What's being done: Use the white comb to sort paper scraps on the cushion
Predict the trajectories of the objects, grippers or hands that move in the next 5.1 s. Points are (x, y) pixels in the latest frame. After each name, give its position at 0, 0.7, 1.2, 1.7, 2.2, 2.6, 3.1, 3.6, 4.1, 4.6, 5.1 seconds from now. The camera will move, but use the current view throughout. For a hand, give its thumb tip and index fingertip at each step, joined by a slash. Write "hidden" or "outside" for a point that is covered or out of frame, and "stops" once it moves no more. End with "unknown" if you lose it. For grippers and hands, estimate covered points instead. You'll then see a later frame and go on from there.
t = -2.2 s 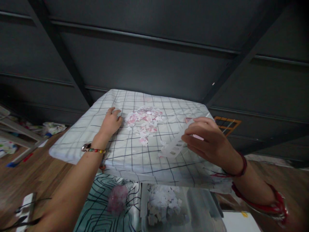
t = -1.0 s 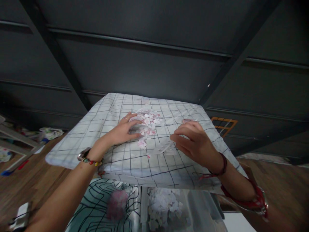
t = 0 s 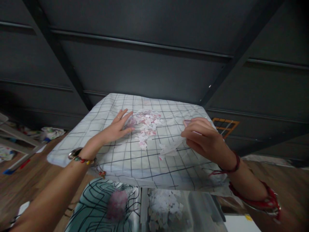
white slotted plastic comb: (175, 144) (173, 138) (172, 138) (165, 138) (160, 144) (160, 142) (159, 142) (160, 146) (171, 146) (184, 164) (174, 176)
left hand: (134, 129)/(133, 113) (119, 124)/(115, 118) stops
right hand: (183, 135)/(179, 141) (182, 127)/(175, 133) (182, 127)/(176, 133) (178, 129)/(166, 134) (170, 142)/(160, 141) (176, 141)/(160, 138) (172, 138)/(159, 137) (174, 141)/(161, 143) (189, 149)/(168, 141) (183, 136)/(184, 143) (176, 150)/(181, 156)

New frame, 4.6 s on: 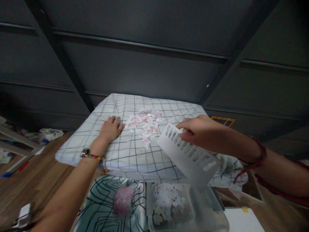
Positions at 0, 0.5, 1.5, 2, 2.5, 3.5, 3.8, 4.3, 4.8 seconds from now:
white slotted plastic comb: (188, 157) (180, 166) (186, 165) (178, 163) (177, 155) (175, 141) (173, 137) (172, 132) (164, 131)
right hand: (186, 131)/(187, 138) (181, 144)/(186, 148) (183, 143)/(186, 150) (180, 141)/(179, 147) unknown

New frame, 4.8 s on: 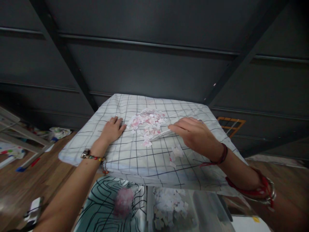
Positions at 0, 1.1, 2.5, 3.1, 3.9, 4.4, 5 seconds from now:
white slotted plastic comb: (165, 133) (164, 141) (164, 138) (173, 139) (176, 138) (174, 138) (185, 139)
right hand: (180, 128)/(168, 132) (179, 134)/(168, 141) (178, 133)/(167, 137) (191, 134)/(179, 138) (192, 134)/(180, 139) (193, 133)/(180, 138) (203, 135)/(190, 137)

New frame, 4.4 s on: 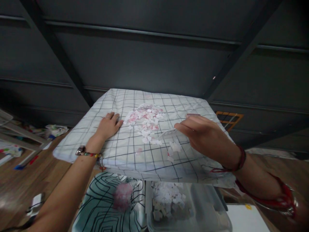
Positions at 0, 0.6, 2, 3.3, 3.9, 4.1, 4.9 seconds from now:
white slotted plastic comb: (172, 133) (183, 134) (186, 135) (180, 133) (181, 136) (179, 140) (171, 148)
right hand: (191, 128)/(178, 132) (202, 129)/(188, 131) (208, 130)/(194, 134) (200, 127)/(185, 132) (203, 132)/(187, 137) (201, 135)/(185, 140) (193, 142)/(175, 144)

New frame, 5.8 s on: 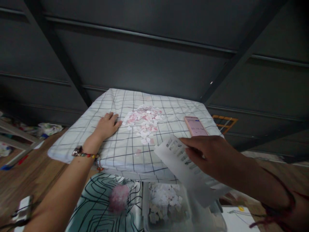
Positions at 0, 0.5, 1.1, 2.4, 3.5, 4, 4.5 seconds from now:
white slotted plastic comb: (189, 168) (184, 159) (174, 140) (170, 142) (176, 160) (176, 146) (166, 133)
right hand: (189, 146)/(176, 148) (188, 139)/(181, 148) (192, 135)/(178, 138) (192, 138)/(176, 141) (201, 161)/(174, 154) (192, 140)/(177, 138) (183, 129)/(171, 134)

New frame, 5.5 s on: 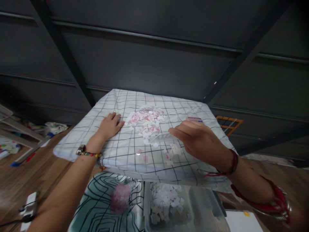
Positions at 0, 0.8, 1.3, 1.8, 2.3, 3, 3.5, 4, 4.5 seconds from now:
white slotted plastic comb: (167, 137) (175, 141) (180, 142) (180, 140) (170, 133) (166, 138) (164, 143) (169, 138) (171, 139)
right hand: (184, 131)/(170, 135) (193, 134)/(180, 138) (197, 135)/(182, 137) (197, 132)/(181, 135) (187, 129)/(174, 133) (182, 134)/(167, 136) (179, 137)/(168, 143) (188, 134)/(173, 137) (190, 134)/(176, 136)

